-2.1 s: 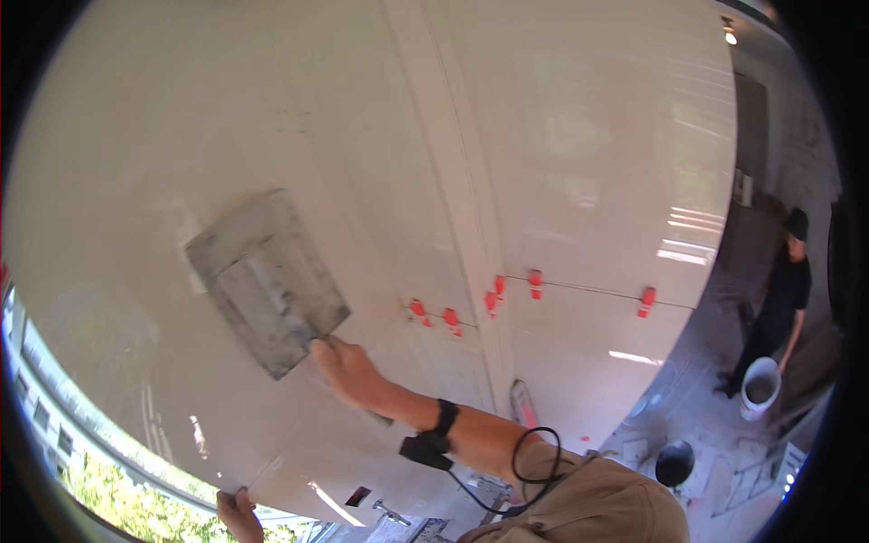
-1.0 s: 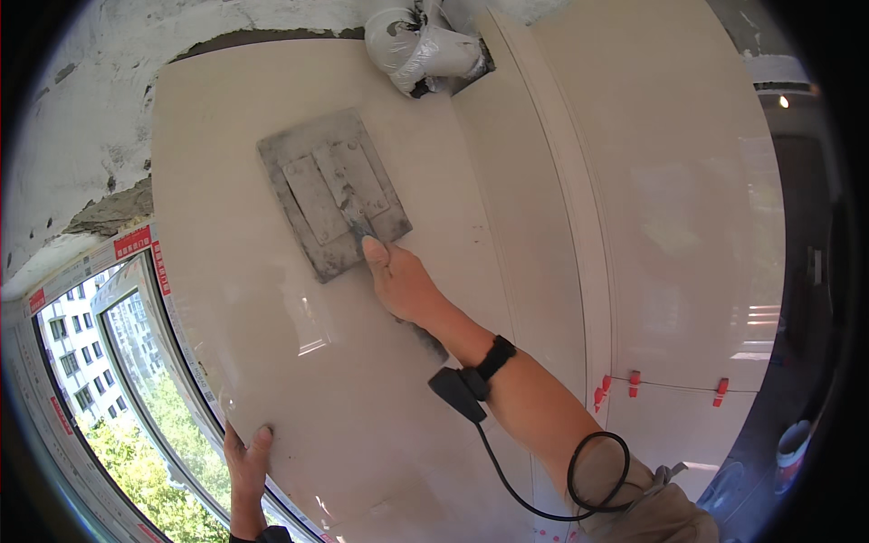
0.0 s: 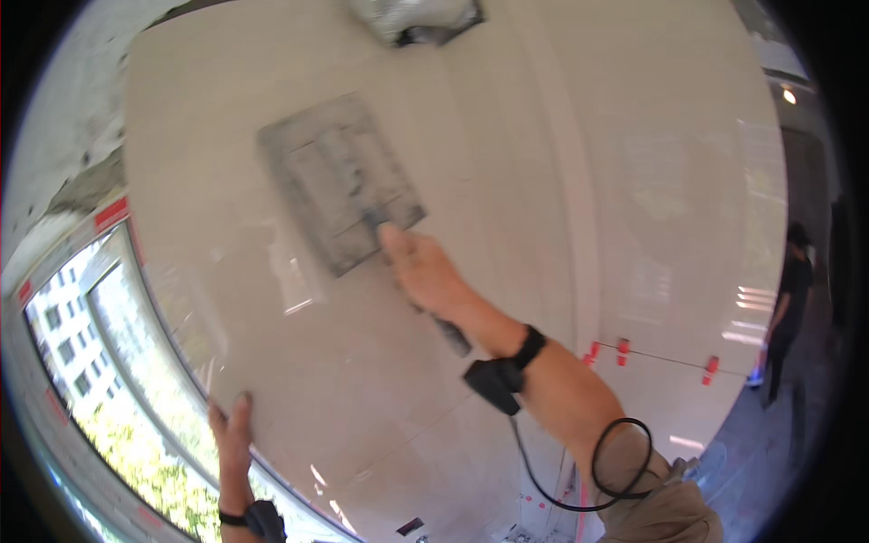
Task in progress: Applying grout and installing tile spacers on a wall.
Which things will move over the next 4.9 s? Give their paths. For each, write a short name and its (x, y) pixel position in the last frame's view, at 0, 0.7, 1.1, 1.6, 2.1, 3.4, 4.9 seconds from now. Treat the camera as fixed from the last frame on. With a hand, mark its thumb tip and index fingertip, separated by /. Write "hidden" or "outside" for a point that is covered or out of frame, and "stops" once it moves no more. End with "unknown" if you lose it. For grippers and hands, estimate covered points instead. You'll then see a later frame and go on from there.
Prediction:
gray rubber tile float with handle: (341, 183) (367, 238) (412, 288) (396, 314) (418, 320) (408, 334) (418, 319)
left hand: (241, 395)/(227, 380) (323, 488)/(301, 471) (321, 495)/(311, 494) (320, 492)/(309, 491) (321, 492)/(310, 492) (318, 506)/(309, 496) (315, 496)/(310, 495)
right hand: (386, 225)/(394, 262) (403, 279)/(409, 304) (436, 345)/(434, 368) (422, 373)/(420, 389) (422, 392)/(417, 400) (432, 388)/(429, 396) (449, 372)/(452, 384)

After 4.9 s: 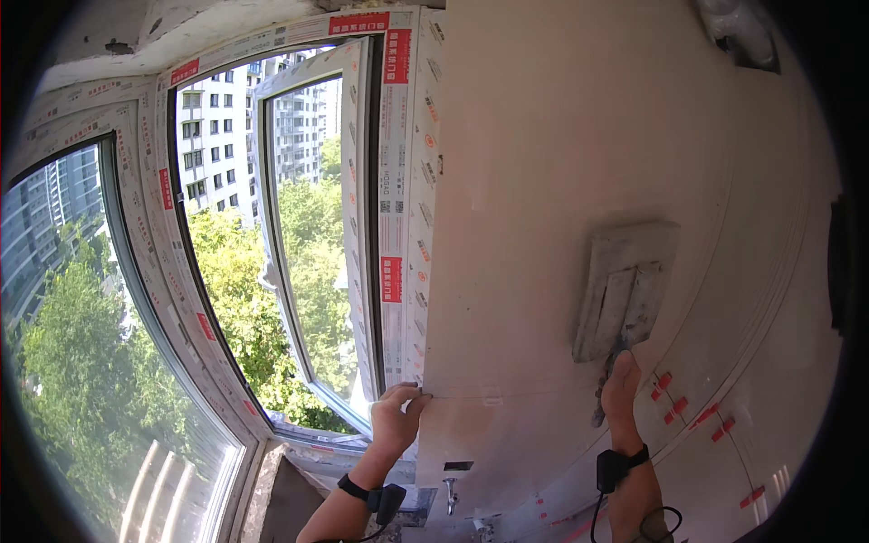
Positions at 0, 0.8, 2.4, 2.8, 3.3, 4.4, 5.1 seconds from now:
gray rubber tile float with handle: (626, 292) (650, 276) (647, 178) (638, 238) (611, 274) (660, 201) (605, 284)
left hand: (423, 394)/(418, 391) (441, 402)/(432, 398) (431, 390)/(414, 386) (442, 392)/(426, 384) (413, 387)/(397, 382) (438, 389)/(421, 381) (428, 396)/(416, 393)
right hand: (625, 354)/(610, 366) (644, 329)/(623, 343) (661, 248)/(642, 266) (638, 301)/(625, 314) (607, 342)/(599, 352) (669, 265)/(647, 288) (603, 355)/(589, 368)

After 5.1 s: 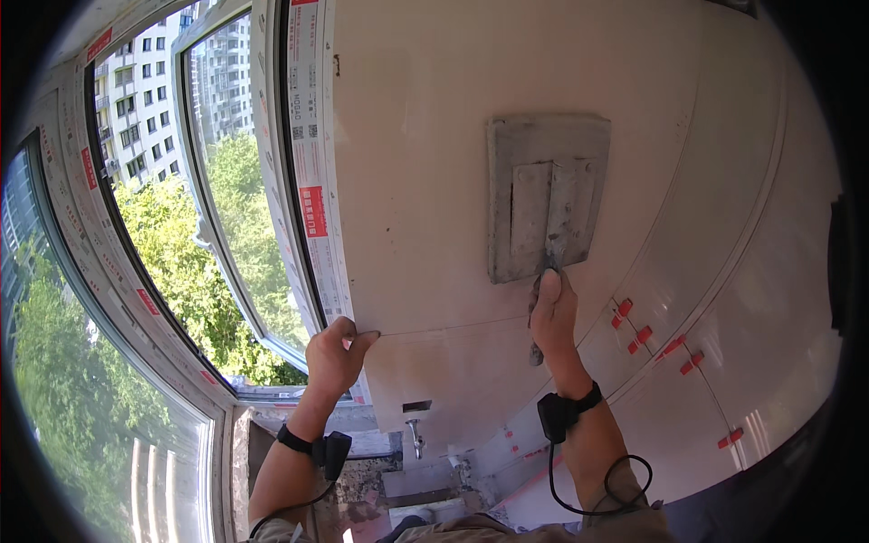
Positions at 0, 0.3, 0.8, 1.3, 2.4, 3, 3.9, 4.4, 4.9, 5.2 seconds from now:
gray rubber tile float with handle: (547, 198) (569, 350) (498, 497) (483, 516) hidden hidden hidden hidden hidden hidden
long red spirit level: (554, 454) (554, 454) (554, 454) (554, 454) (554, 454) (540, 476) (628, 423) (562, 310) (560, 292) (565, 293)
left hand: (365, 333)/(353, 332) (326, 390)/(328, 397) (314, 490)/(318, 500) (303, 520)/(306, 526) (353, 529)/(360, 530) (384, 484)/(391, 484) (392, 445)/(401, 444) (382, 434)/(391, 435) (387, 429)/(394, 432) (391, 431)/(398, 434)
right hand: (551, 276)/(537, 291) (558, 401)/(549, 414) (517, 512)/(529, 517) (489, 531)/(493, 535) (514, 481)/(523, 480) (524, 477)/(541, 473) (576, 444)/(609, 436) (536, 324)/(564, 330) (522, 304)/(547, 312) (520, 311)/(545, 317)

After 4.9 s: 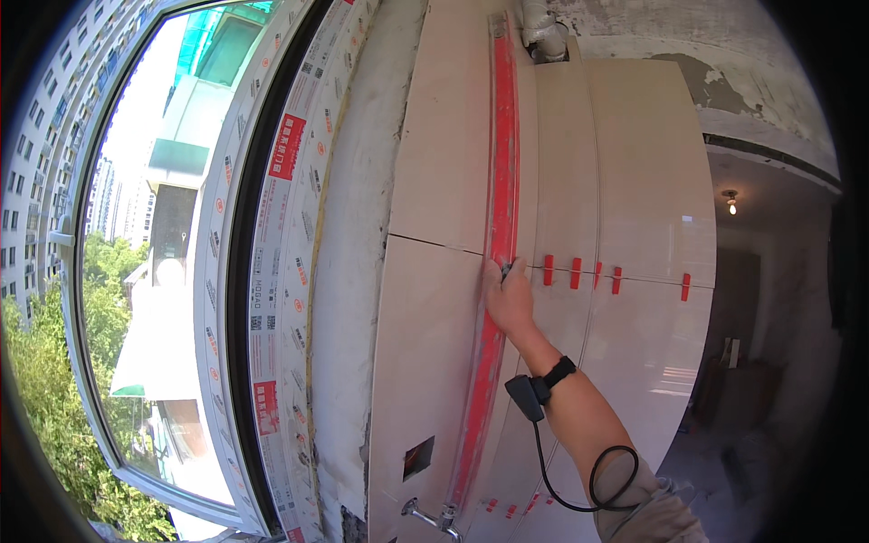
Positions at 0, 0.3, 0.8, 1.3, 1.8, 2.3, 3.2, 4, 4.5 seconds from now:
gray rubber tile float with handle: hidden hidden hidden hidden hidden hidden hidden (461, 542) (500, 371)
long red spirit level: (501, 265) (506, 263) (515, 267) (523, 267) (525, 263) (525, 310) (575, 509) (549, 492) (549, 492)
right hand: (490, 260)/(508, 267) (493, 264)/(511, 269) (493, 271)/(516, 269) (497, 272)/(519, 268) (495, 268)/(516, 265) (513, 317)/(532, 311) (561, 542)/(562, 541) (542, 528)/(532, 533) (558, 447)/(551, 456)

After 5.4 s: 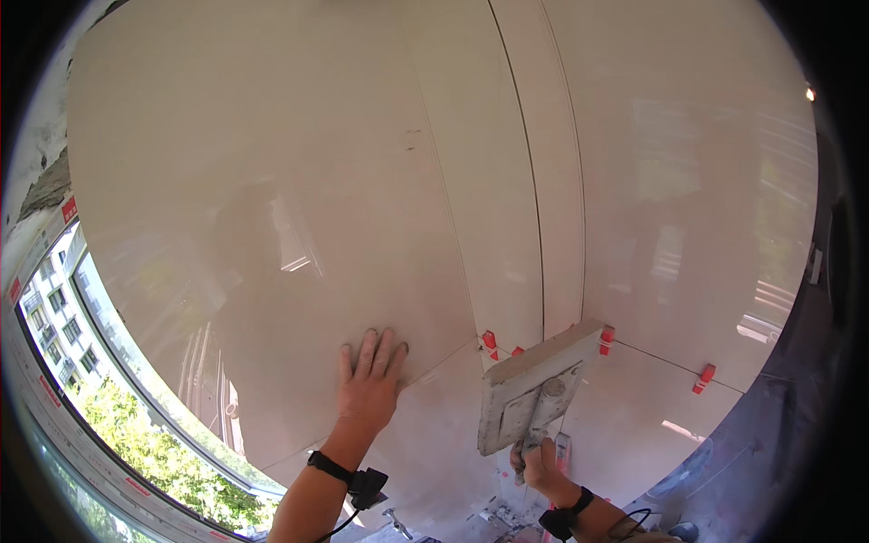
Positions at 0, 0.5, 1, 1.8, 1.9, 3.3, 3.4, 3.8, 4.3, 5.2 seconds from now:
gray rubber tile float with handle: (536, 388) (383, 120) (339, 43) (245, 10) outside (202, 39) (204, 41) (283, 72) (381, 85) (354, 220)
left hand: (402, 383)/(400, 347) (372, 411)/(355, 378) (373, 411)/(357, 377) (371, 415)/(354, 382) (372, 415)/(356, 380) (375, 417)/(361, 381) (372, 415)/(358, 378) (368, 416)/(355, 382) (361, 412)/(354, 379) (238, 462)/(220, 460)
right hand: (528, 439)/(517, 449) (397, 217)/(390, 231) (360, 129)/(362, 166) (268, 80)/(287, 125) (266, 72)/(286, 115) (237, 54)/(260, 97) (249, 52)/(269, 101) (331, 100)/(348, 147) (408, 160)/(404, 201) (391, 302)/(394, 318)

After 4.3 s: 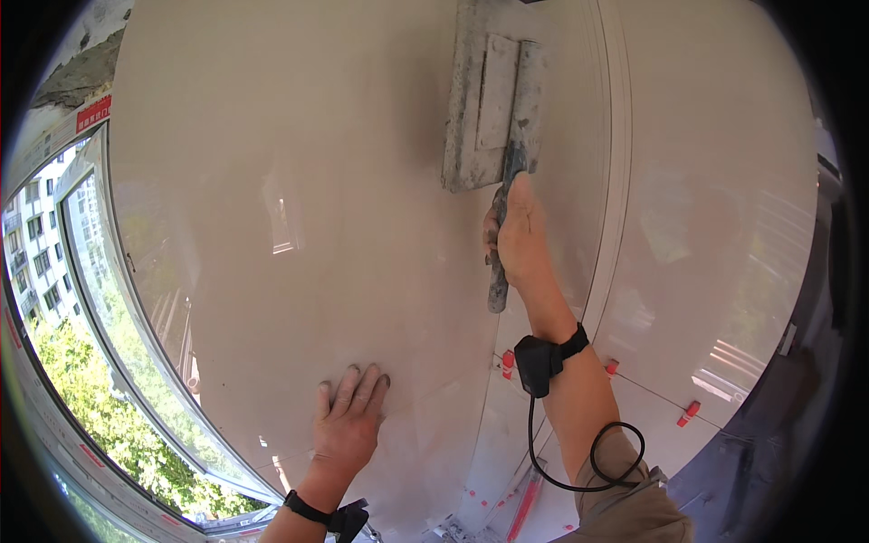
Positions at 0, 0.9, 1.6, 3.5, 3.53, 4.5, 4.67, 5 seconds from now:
gray rubber tile float with handle: (494, 95) (439, 216) (344, 274) (406, 232) (409, 239) outside outside outside
left hand: (381, 413)/(381, 378) (232, 455)/(211, 450) (264, 459)/(259, 460) (260, 463)/(258, 465) (260, 463)/(259, 465) outside outside outside
right hand: (504, 173)/(481, 210) (468, 305)/(450, 321) (391, 340)/(403, 336) (447, 300)/(444, 316) (449, 305)/(445, 322) outside outside outside

